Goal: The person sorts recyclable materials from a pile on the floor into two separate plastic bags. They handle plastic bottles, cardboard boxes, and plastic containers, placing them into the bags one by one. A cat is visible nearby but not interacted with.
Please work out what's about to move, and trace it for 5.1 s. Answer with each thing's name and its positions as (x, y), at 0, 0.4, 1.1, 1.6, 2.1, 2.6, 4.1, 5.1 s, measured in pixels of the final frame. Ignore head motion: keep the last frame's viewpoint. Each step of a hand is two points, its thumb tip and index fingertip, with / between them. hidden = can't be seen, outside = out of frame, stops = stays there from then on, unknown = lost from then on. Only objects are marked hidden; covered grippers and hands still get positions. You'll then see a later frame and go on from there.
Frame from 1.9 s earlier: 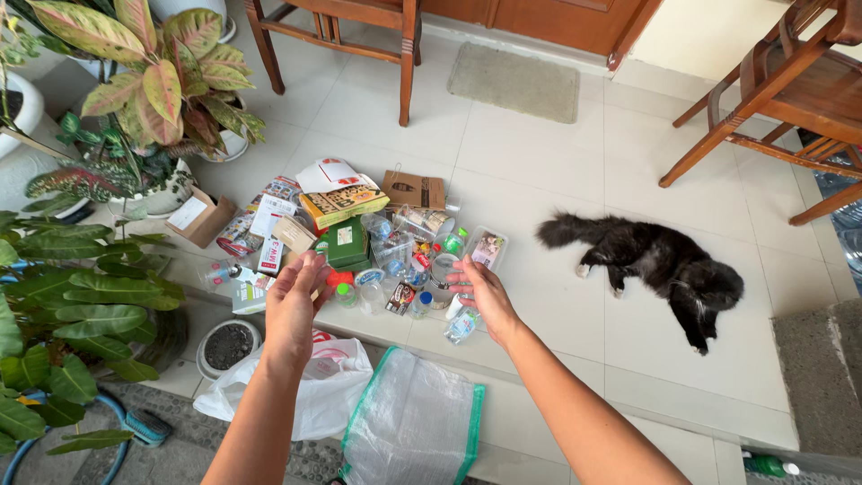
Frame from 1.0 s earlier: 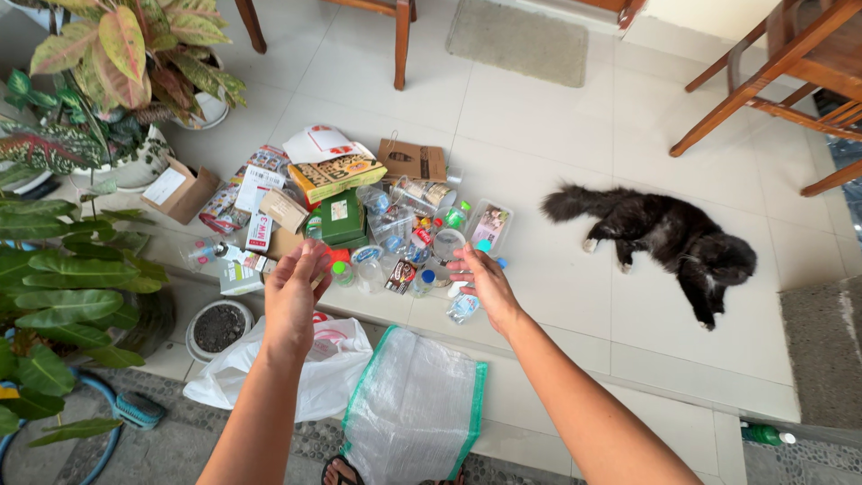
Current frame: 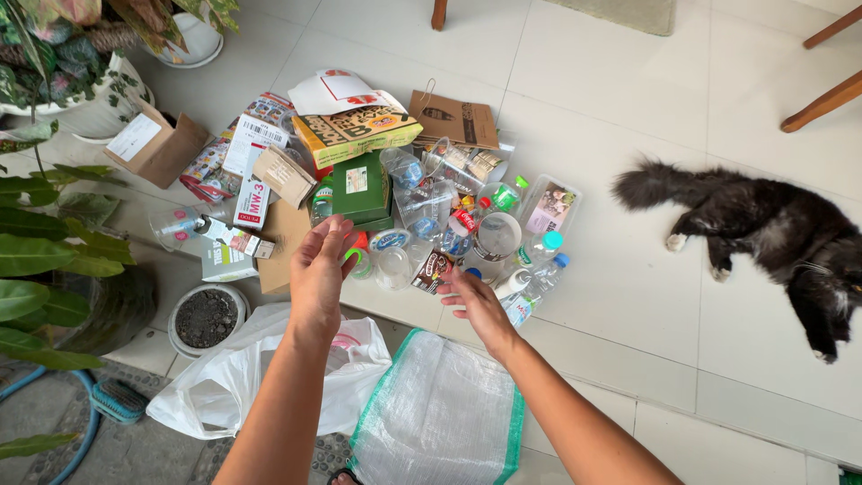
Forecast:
translucent woven sack with green trim: (439, 414) (439, 414) (424, 413) (428, 408) (445, 461) (394, 463) (165, 403) (205, 399)
left hand: (334, 225)/(343, 218) (341, 243)/(351, 236) (359, 272)/(365, 264) (371, 263)/(379, 254) (396, 304)/(332, 300) (334, 331)/(341, 330) (51, 352)/(94, 349) (183, 306)/(180, 318)
right hand: (458, 272)/(443, 282) (442, 357)/(448, 355) (447, 384)/(456, 366) (459, 418)/(466, 405) (412, 398)/(423, 360) (367, 365)/(340, 340) (366, 245)/(364, 265) (266, 259)/(315, 232)

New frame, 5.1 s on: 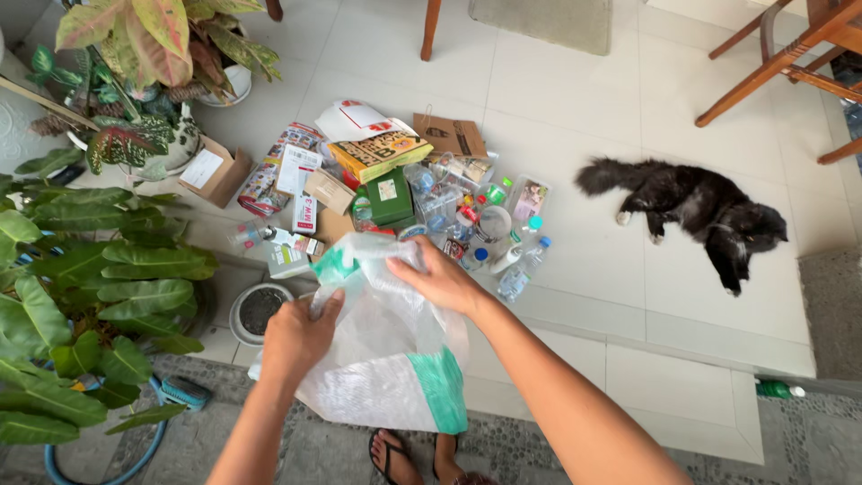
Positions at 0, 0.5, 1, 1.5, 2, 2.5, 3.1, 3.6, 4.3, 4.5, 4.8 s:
translucent woven sack with green trim: (384, 337) (406, 337) (388, 327) (397, 324) (400, 313) (403, 338) (418, 326) (406, 318) (398, 330) (387, 346) (386, 338)
left hand: (339, 297)/(324, 308) (330, 291)/(324, 310) (333, 325)/(304, 274) (341, 282)/(323, 308) (328, 303)/(323, 325) (289, 340)/(297, 341) (367, 332)/(341, 349) (334, 298)/(330, 323) (334, 336)/(344, 301) (340, 370)/(310, 307) (343, 381)/(330, 305)
right hand: (392, 267)/(402, 249) (457, 316)/(466, 310) (435, 270)/(422, 276) (427, 254)/(432, 247) (483, 309)/(483, 311) (509, 303)/(507, 308) (485, 292)/(501, 289) (438, 362)/(421, 351) (426, 377)/(439, 272) (443, 404)/(423, 306) (417, 358)/(369, 289)

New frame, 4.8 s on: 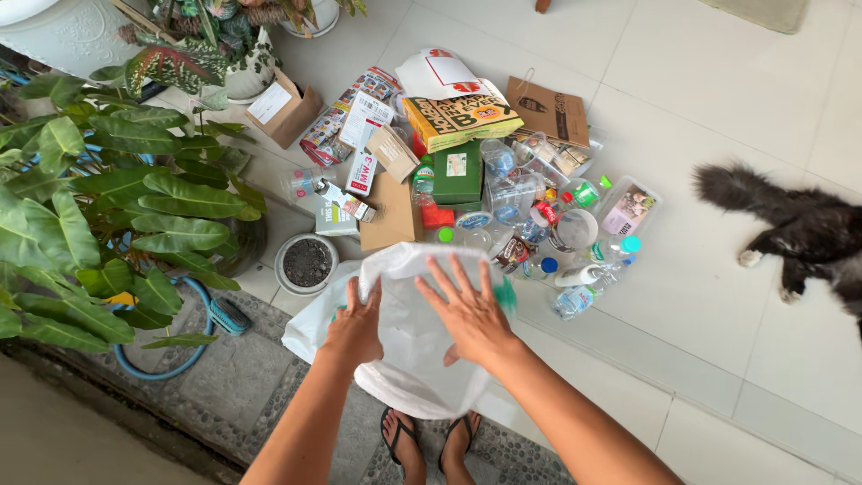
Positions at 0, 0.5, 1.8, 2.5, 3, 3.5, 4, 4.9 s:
translucent woven sack with green trim: (424, 330) (411, 308) (411, 283) (414, 274) (425, 277) (424, 281) (427, 275) (431, 275)
small bottle with lime green cap: (446, 236) (446, 236) (465, 185) (415, 292) stops
small bottle with dark blue cap: (540, 267) (540, 267) (540, 267) (540, 267) (535, 266) (526, 244) (446, 263) (446, 263)
white plastic bottle: (579, 276) (579, 276) (579, 276) (579, 276) (579, 276) (579, 276) (579, 276) (558, 259)
left hand: (372, 359)/(377, 277) (374, 353)/(352, 267) (368, 293)/(360, 245) (382, 281)/(371, 227) (391, 278)/(376, 227) (390, 276)/(383, 233) (387, 274)/(383, 232) (395, 273)/(388, 229)
right hand: (452, 362)/(420, 277) (453, 349)/(431, 279) (481, 191)/(483, 169) (471, 261)/(473, 252) (538, 275)/(538, 259) (553, 258)/(554, 239) (499, 260)/(501, 253) (588, 261)/(592, 252)

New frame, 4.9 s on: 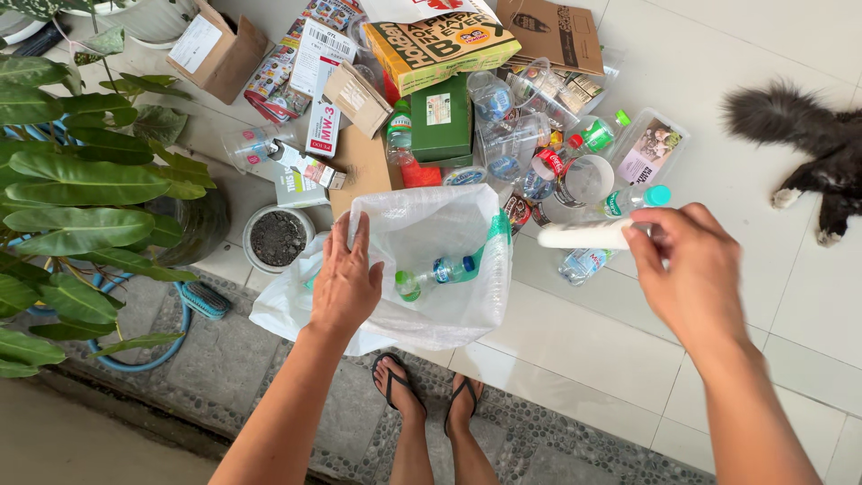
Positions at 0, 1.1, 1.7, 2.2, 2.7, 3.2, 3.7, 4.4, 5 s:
translucent woven sack with green trim: (424, 267) (428, 272) (430, 260) (428, 267) (410, 280) (443, 300) (525, 305) (538, 307) (583, 288)
white plastic bag with red logo: (283, 303) (283, 303) (283, 303) (283, 303) (283, 303) (283, 303) (283, 303) (353, 297) (357, 288)
white plastic bottle: (590, 236) (440, 299) (440, 299) (440, 299) (440, 299) (440, 299) (440, 299) (440, 299) hidden
clear water bottle with light blue cap: (591, 261) (599, 261) (660, 267) (511, 247) (481, 320) (481, 320) (481, 320) (481, 320) hidden
left hand: (379, 269)/(361, 214) (372, 272)/(361, 207) (378, 264)/(365, 200) (373, 274)/(363, 210) (343, 282)/(340, 221) (331, 313)/(354, 227) (439, 303)/(469, 250) (318, 310)/(302, 290) (332, 310)/(309, 276)
right hand: (633, 238)/(638, 224) (598, 252)/(626, 270) (636, 267)/(643, 273) (477, 288)/(521, 235) (436, 285)/(439, 252) (528, 345)/(533, 286) (570, 345)/(596, 292) (587, 326)/(594, 287) (647, 313)/(664, 278)

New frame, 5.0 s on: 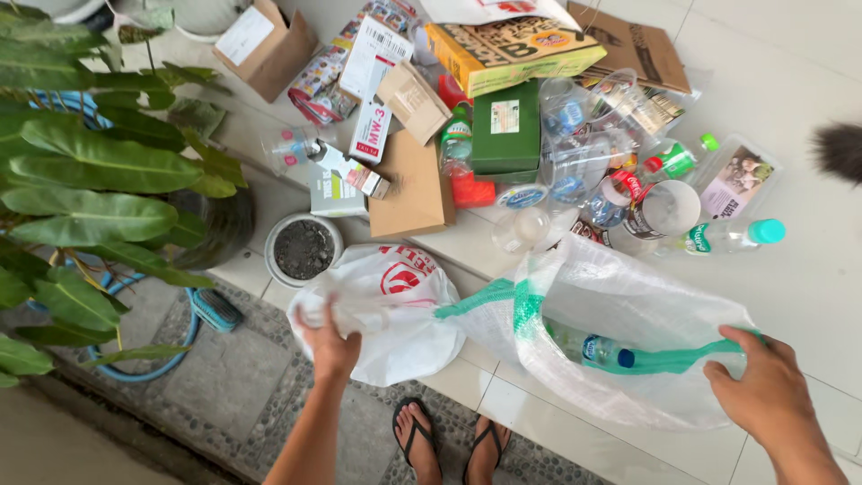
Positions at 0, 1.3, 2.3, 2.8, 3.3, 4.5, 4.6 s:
translucent woven sack with green trim: (633, 334) (608, 309) stops
white plastic bag with red logo: (384, 314) (347, 394) (304, 332) (357, 334) (316, 342) (340, 310) (343, 312)
left hand: (352, 336)/(331, 296) (340, 350)/(307, 323) (278, 266)/(288, 260) (242, 232)/(260, 247) (256, 283)/(253, 277) (283, 281)/(286, 278) (278, 283)/(287, 282)
right hand: (712, 370)/(731, 331) (464, 428)/(470, 331) (345, 354)/(339, 325) (385, 465)/(401, 438) (426, 379)/(447, 295) (444, 337)/(460, 303) (451, 349)/(463, 335)

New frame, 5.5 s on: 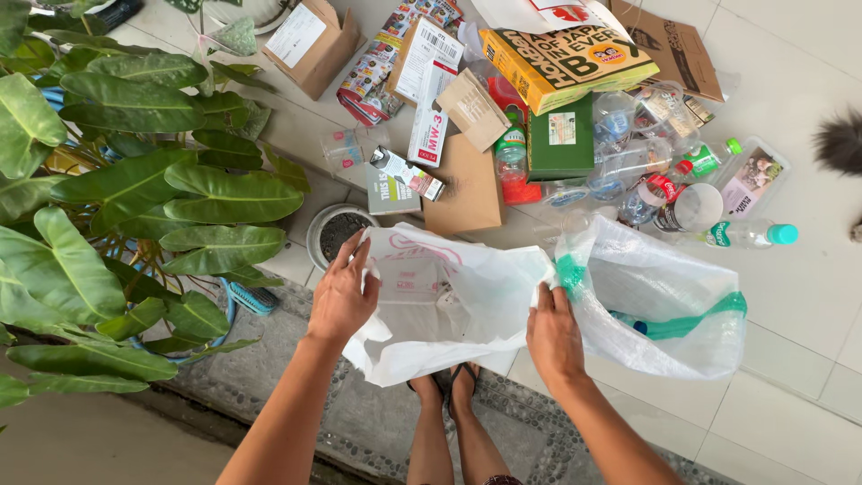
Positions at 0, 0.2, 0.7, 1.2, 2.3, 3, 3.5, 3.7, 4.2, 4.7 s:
white plastic bag with red logo: (444, 303) (434, 302) (434, 317) (428, 308) (441, 289) (433, 291) (418, 290) (410, 283) (412, 279) (418, 282)
small printed drink carton: (411, 175) (411, 175) (419, 177) (431, 277) (423, 277) (423, 277) (423, 277) (423, 277) (423, 277) hidden
small tan cardboard box: (473, 110) (473, 110) (473, 110) (473, 110) (471, 108) (392, 269) stops
white and red MW-3 box: (431, 124) (431, 124) (431, 124) (431, 124) (431, 124) (431, 124) (431, 124) (436, 100) (433, 123) (413, 274)
left hand: (370, 275)/(365, 234) (376, 270)/(366, 235) (372, 264)/(364, 225) (373, 267)/(364, 223) (385, 266)/(372, 222) (373, 269)/(365, 224) (373, 256)/(358, 216) (372, 253)/(358, 213) (367, 251)/(354, 211) (363, 249)/(351, 211)
right hand: (531, 310)/(543, 282) (497, 278)/(507, 261) (439, 205)/(444, 185) (460, 291)/(465, 274) (478, 142)/(502, 104) (432, 232)/(438, 229) (383, 161)/(369, 132) (404, 143)/(433, 118) (426, 166)/(463, 140) (407, 214)/(401, 198)

